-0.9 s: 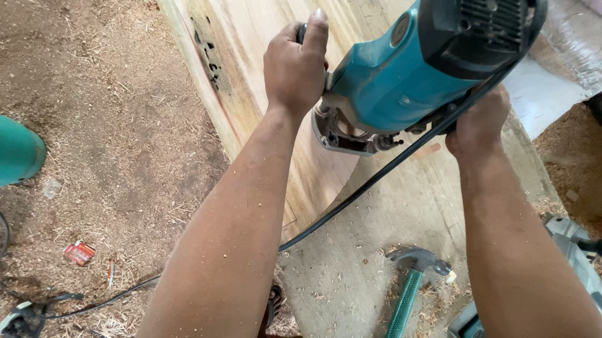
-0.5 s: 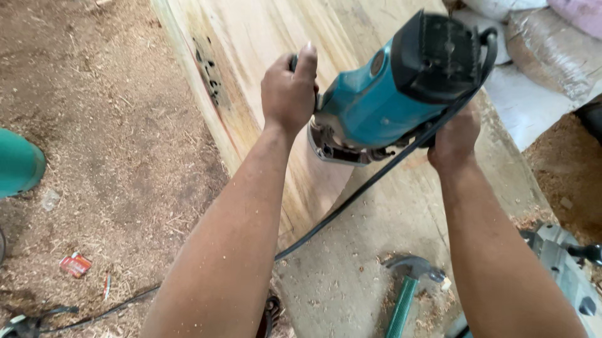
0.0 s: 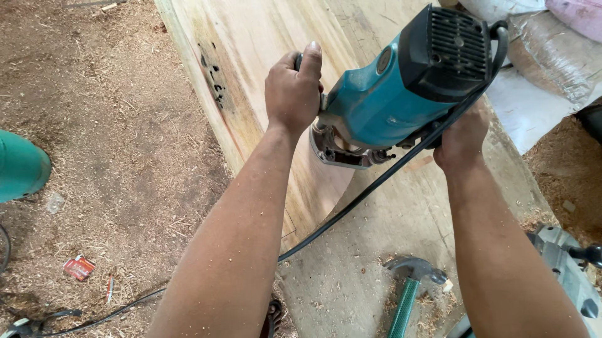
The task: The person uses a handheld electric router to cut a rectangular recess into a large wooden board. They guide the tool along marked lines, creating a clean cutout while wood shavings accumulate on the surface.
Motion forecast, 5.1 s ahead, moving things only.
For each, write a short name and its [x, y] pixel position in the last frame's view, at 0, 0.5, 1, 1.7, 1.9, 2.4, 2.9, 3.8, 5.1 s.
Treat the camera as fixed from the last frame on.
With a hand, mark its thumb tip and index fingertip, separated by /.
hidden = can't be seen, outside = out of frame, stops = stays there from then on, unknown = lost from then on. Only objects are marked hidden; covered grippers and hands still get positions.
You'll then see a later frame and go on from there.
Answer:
teal and black electric router: [395, 99] [400, 95] [418, 94] [420, 121] [422, 122] [495, 107] [411, 58] [398, 81] [417, 54]
left hand: [314, 44]/[317, 77] [321, 41]/[319, 72] [273, 50]/[269, 58] [292, 66]/[290, 52] [290, 82]/[284, 68] [410, 78]/[410, 57] [407, 6]/[406, 5] outside/[423, 1] outside
right hand: [461, 85]/[447, 85] [462, 86]/[450, 87] [513, 74]/[504, 62] [509, 74]/[496, 66] [516, 70]/[503, 63] [511, 95]/[500, 91] [474, 138]/[464, 145] [412, 177]/[401, 185] [465, 124]/[453, 149]

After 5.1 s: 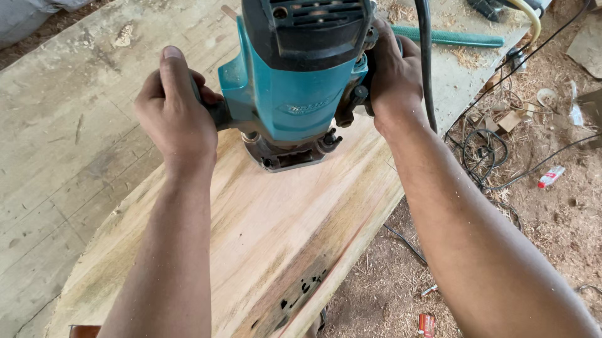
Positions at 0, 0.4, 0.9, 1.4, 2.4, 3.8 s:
right hand: [385, 22]/[373, 31] [386, 24]/[376, 31] [384, 25]/[373, 29] [379, 23]/[368, 33] [367, 30]/[371, 11] [364, 39]/[356, 32]

